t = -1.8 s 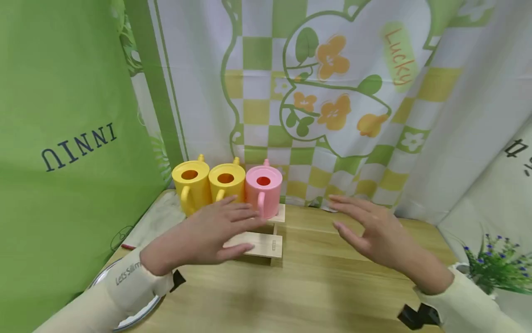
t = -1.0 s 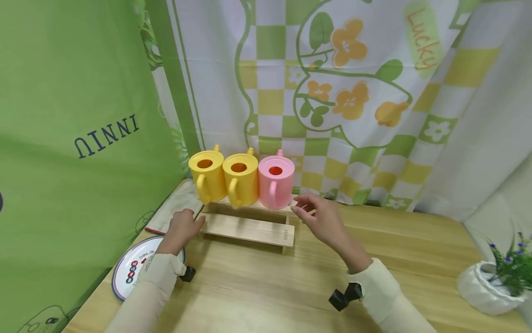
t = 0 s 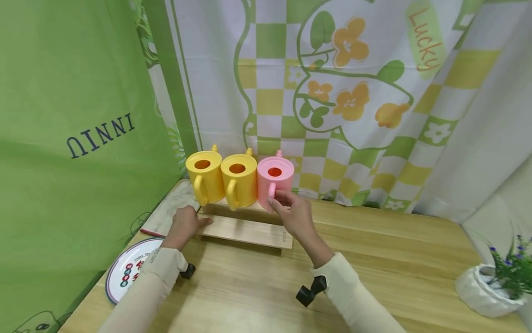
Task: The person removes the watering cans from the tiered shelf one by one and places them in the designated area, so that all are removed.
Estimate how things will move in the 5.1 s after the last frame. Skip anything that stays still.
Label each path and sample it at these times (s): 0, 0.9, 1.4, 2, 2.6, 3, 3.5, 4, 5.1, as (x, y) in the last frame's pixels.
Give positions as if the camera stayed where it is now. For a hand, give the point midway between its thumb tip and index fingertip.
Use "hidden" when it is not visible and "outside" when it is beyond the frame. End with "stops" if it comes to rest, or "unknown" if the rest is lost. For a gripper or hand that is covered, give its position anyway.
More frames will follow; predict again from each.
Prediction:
pink watering can: (275, 181) (283, 181) (328, 190) (316, 214) (314, 217) (310, 221) stops
yellow watering can: (239, 179) (239, 179) (239, 179) (239, 179) (239, 179) (239, 179) (239, 179) (239, 176) (291, 172)
right hand: (273, 197) (281, 199) (325, 211) (316, 230) (315, 237) (317, 208) (234, 191) (229, 193) (289, 192)

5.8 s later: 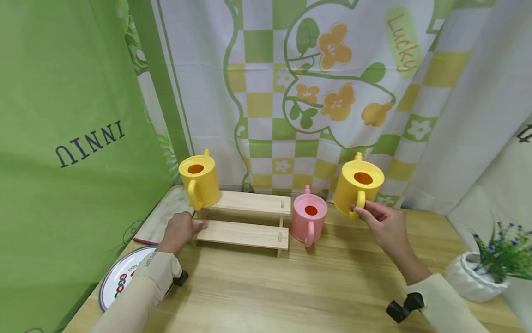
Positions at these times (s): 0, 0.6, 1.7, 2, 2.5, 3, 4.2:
yellow watering can: (358, 188) (349, 208) (344, 221) (339, 220) stops
yellow watering can: (199, 180) (199, 180) (199, 180) (199, 180) (199, 180) (200, 176) (214, 165)
right hand: (357, 205) (351, 224) (348, 237) (351, 209) (239, 189) (196, 189) (210, 180)

